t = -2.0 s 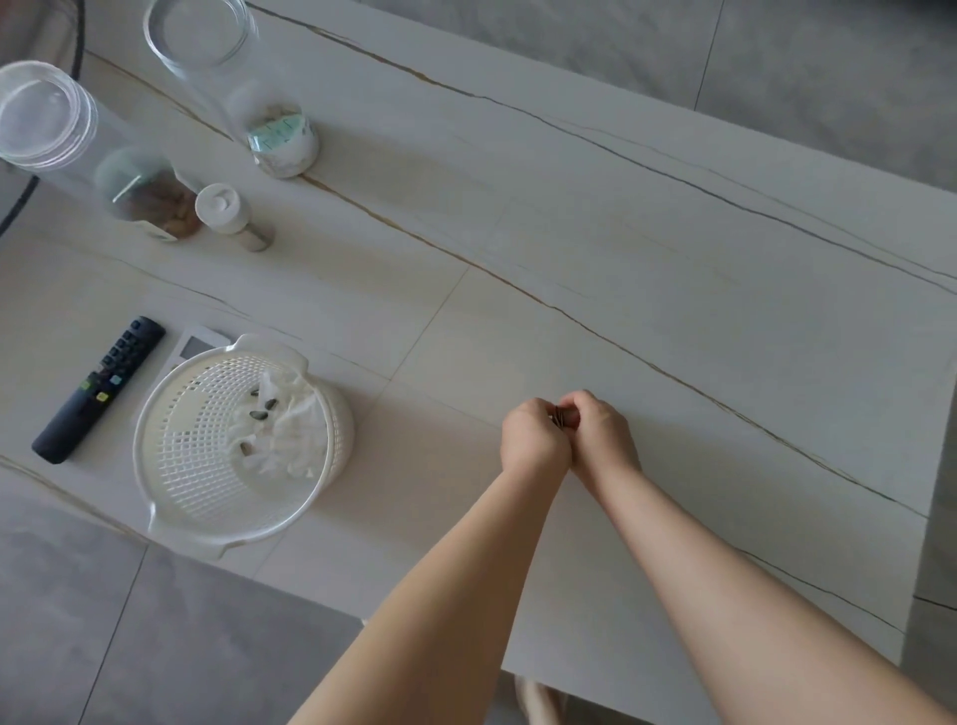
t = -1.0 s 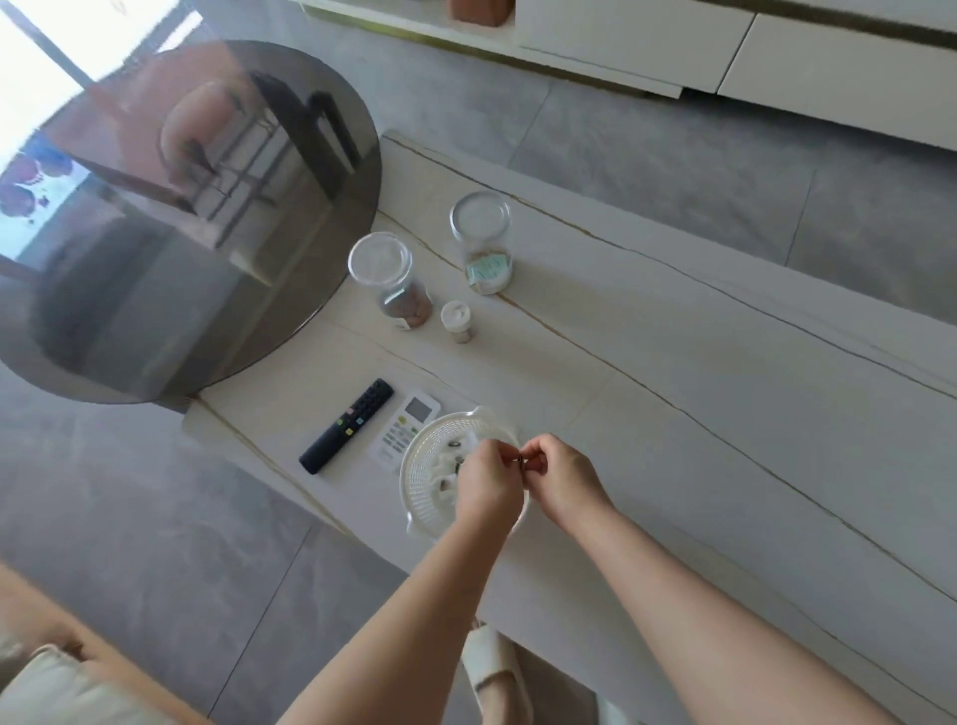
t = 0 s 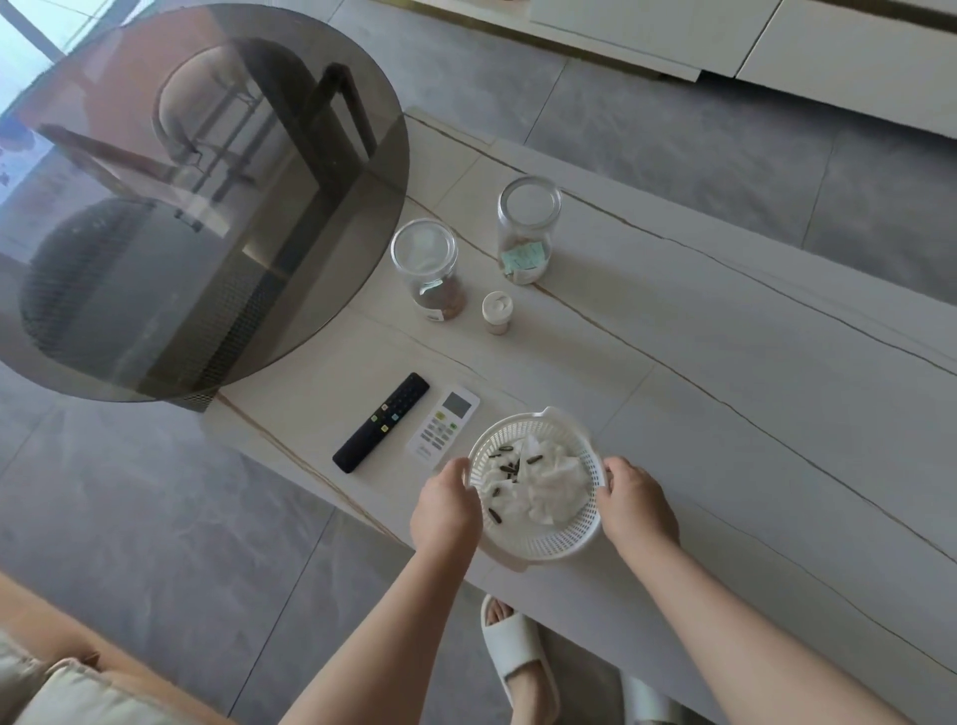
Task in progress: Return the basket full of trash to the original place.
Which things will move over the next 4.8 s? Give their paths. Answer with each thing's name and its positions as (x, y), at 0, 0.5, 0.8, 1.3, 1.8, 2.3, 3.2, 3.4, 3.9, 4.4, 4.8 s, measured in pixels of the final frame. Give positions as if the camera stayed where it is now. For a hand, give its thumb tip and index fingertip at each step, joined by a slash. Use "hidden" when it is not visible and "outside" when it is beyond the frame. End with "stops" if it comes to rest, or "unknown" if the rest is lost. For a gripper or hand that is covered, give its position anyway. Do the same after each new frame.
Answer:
dark seed shells: (511, 469) (762, 542) outside hidden hidden hidden hidden hidden outside outside outside
white plastic basket with tissues: (534, 487) (767, 578) outside hidden hidden hidden hidden hidden outside outside outside
left hand: (457, 484)/(465, 454) (658, 531)/(666, 479) outside unknown
right hand: (609, 480)/(605, 473) (892, 613)/(871, 573) outside unknown

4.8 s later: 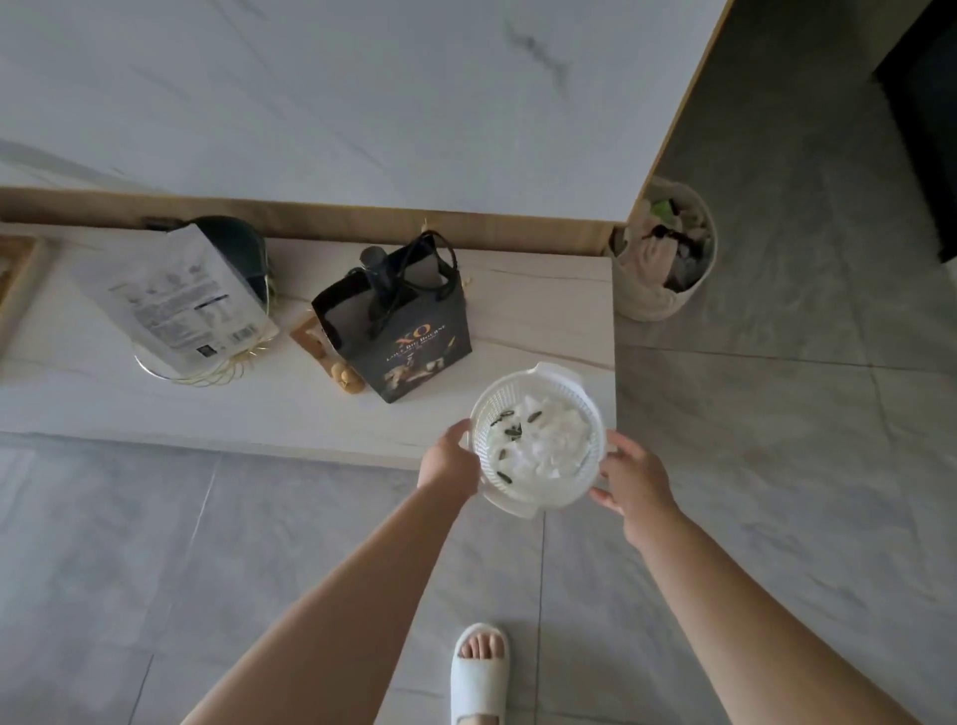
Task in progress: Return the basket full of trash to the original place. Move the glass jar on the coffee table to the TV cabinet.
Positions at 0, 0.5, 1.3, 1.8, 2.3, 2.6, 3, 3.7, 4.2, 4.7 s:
dark seed shells: (513, 432) (511, 400) (511, 428) (511, 428) hidden hidden hidden hidden hidden hidden
white plastic basket with tissues: (537, 438) (535, 402) (545, 430) (545, 430) hidden hidden hidden hidden hidden hidden
left hand: (458, 465)/(469, 419) (479, 425)/(477, 389) outside/(427, 709) outside unknown
right hand: (603, 460)/(593, 430) (591, 433)/(569, 415) outside/(519, 652) unknown

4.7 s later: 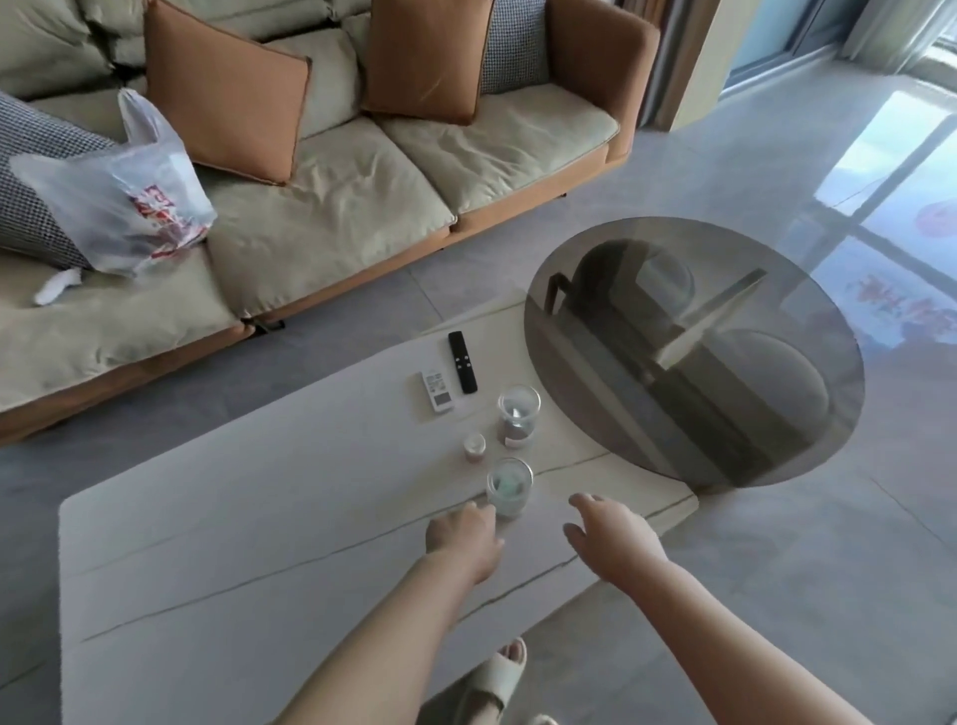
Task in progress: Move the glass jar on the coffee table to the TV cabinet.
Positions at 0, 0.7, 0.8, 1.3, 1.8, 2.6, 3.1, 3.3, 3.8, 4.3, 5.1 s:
clear jar with metal rim and pale contents: (508, 487) (508, 487) (508, 487) (516, 491) (540, 496) outside outside outside outside outside outside
clear jar with plastic lid and brown contents: (519, 414) (519, 414) (519, 414) (524, 424) (586, 487) outside outside outside outside outside outside
left hand: (502, 533)/(487, 514) (522, 494)/(509, 441) (528, 494)/(517, 437) (527, 500)/(520, 447) (547, 508)/(545, 461) outside outside outside outside outside outside
right hand: (567, 517)/(574, 503) (528, 430)/(531, 397) (523, 428)/(522, 386) (525, 436)/(518, 392) (579, 502)/(588, 442) outside outside outside unknown

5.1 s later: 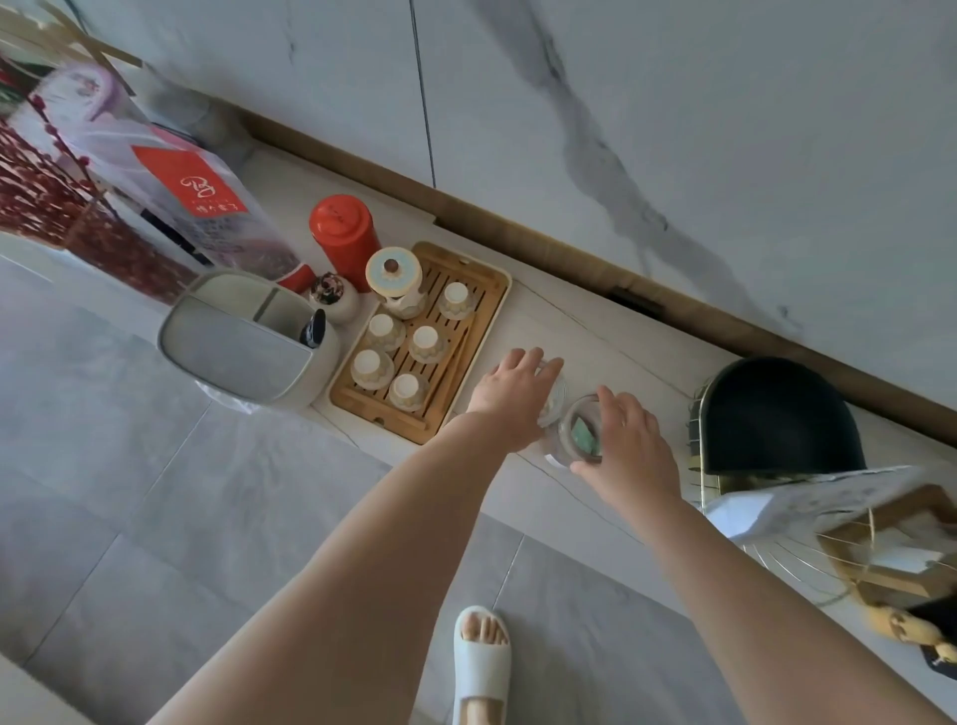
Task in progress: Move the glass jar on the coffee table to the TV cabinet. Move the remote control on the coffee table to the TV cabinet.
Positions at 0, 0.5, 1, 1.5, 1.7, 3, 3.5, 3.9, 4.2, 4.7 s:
left hand: (541, 425)/(558, 352) (501, 487)/(512, 412) (256, 705)/(240, 694) outside outside outside outside outside outside outside
right hand: (567, 459)/(601, 385) (534, 474)/(550, 403) (290, 672)/(307, 624) outside outside outside outside outside outside outside

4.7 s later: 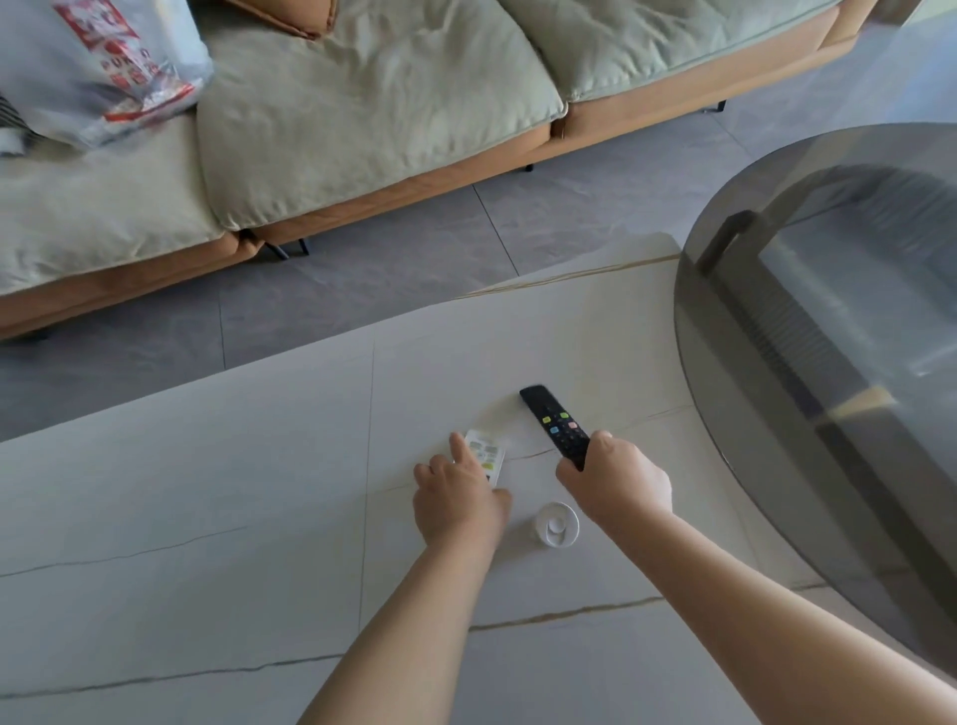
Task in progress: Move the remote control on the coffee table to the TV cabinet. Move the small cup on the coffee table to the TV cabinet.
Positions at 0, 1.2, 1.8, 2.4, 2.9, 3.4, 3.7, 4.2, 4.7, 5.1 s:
white remote control: (481, 459) outside hidden hidden hidden hidden hidden hidden hidden hidden

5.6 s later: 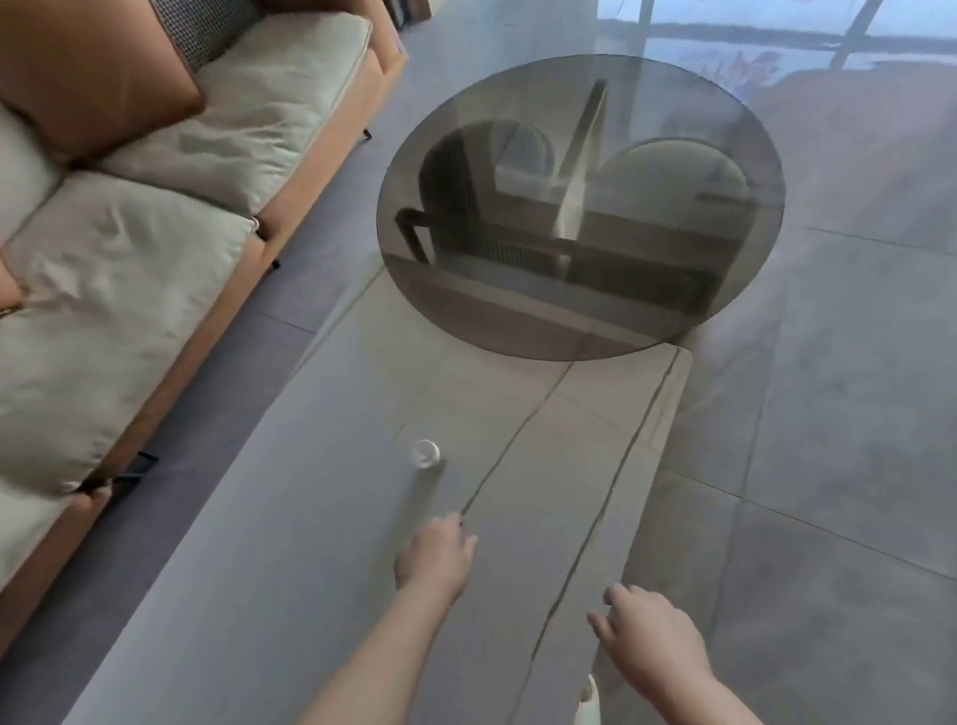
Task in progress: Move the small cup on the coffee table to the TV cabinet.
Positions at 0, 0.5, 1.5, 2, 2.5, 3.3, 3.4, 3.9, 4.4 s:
small cup with white lid: (426, 454) (424, 452) (646, 660) outside hidden outside outside outside outside
left hand: (473, 529)/(460, 520) (448, 471)/(433, 434) (676, 685)/(666, 635) outside unknown
right hand: (585, 602)/(604, 614) (534, 530)/(551, 522) outside/(774, 717) outside unknown

